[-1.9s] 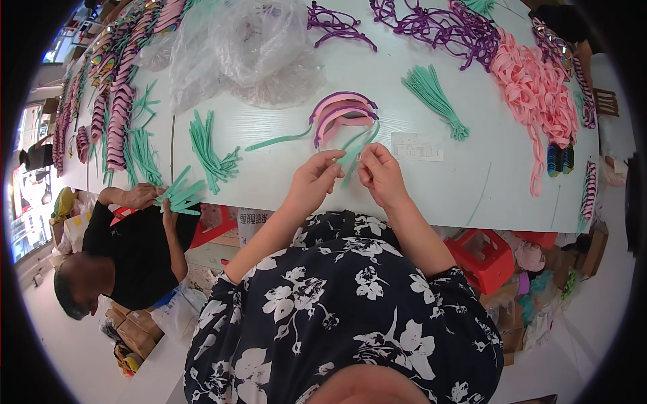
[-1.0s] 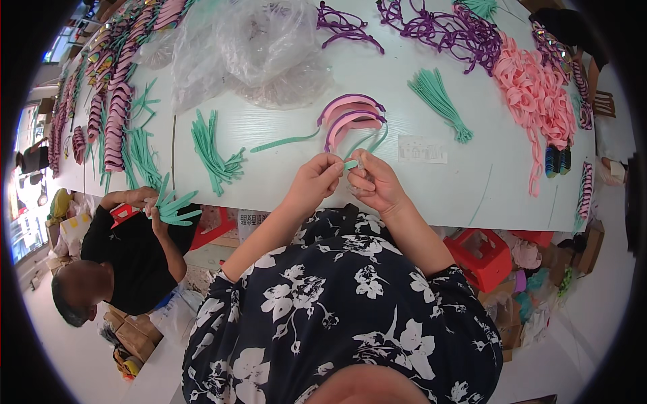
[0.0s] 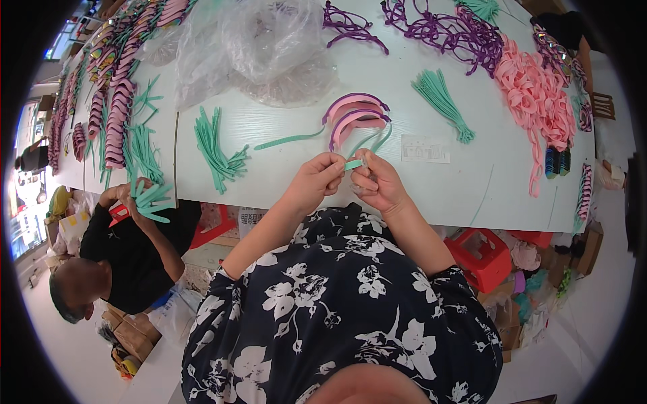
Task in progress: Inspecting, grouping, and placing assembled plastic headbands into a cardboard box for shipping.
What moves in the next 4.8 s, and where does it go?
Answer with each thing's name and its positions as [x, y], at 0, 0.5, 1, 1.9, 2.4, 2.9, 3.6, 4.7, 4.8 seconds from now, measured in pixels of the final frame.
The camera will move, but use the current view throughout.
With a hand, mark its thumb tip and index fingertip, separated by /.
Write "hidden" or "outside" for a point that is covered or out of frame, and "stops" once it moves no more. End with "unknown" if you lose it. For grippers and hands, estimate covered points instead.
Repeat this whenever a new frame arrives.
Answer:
left hand: [340, 163]/[344, 165] [340, 163]/[343, 167] [344, 163]/[347, 168] [339, 177]/[339, 186] [331, 166]/[329, 179] [330, 164]/[327, 175] [334, 173]/[333, 173] [270, 57]/[272, 56] [269, 56]/[270, 55]
right hand: [370, 153]/[360, 157] [369, 154]/[359, 158] [360, 160]/[355, 165] [354, 164]/[360, 162] [355, 157]/[361, 159] [354, 157]/[359, 158] [344, 179]/[342, 162] [340, 186]/[346, 183] [340, 184]/[347, 182]

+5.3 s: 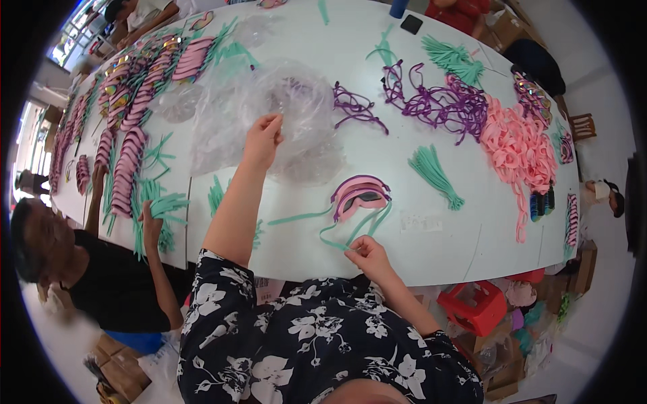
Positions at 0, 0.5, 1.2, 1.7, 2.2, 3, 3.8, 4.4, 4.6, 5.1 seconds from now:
small clear plastic buckle: [280, 115] [331, 225] [337, 238] [337, 240] [337, 241] [327, 241] [328, 242] [334, 244] [338, 246] [341, 240]
left hand: [281, 122]/[282, 120] [321, 228]/[323, 219] [330, 240]/[332, 232] [305, 231]/[306, 228] [332, 250]/[333, 239] [319, 240]/[329, 237] [321, 241]/[331, 239] [329, 244]/[330, 246] [333, 242]/[330, 245] [331, 232]/[336, 240]
right hand: [345, 253]/[352, 250] [349, 234]/[348, 229] [344, 241]/[343, 239] [343, 240]/[344, 241] [340, 243]/[339, 243] [340, 249]/[337, 245] [339, 249]/[339, 247] [335, 252]/[337, 242] [335, 252]/[337, 243] [336, 246]/[341, 235]

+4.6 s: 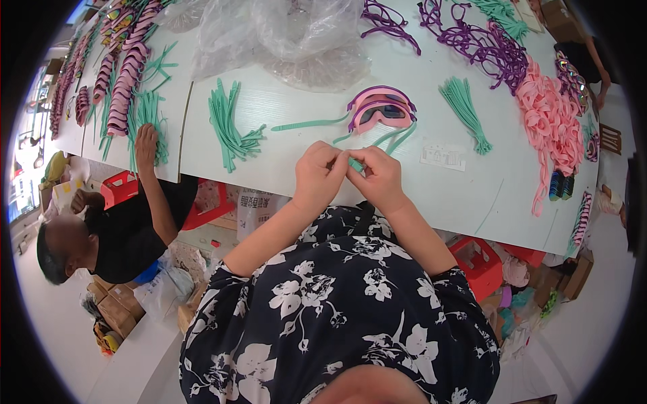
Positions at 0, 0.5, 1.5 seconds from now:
small clear plastic buckle: [351, 160] [355, 153] [364, 142]
left hand: [345, 154]/[342, 158] [345, 142]/[349, 152] [356, 149]/[355, 145]
right hand: [346, 165]/[350, 155] [348, 159]/[356, 146] [368, 141]/[368, 136]

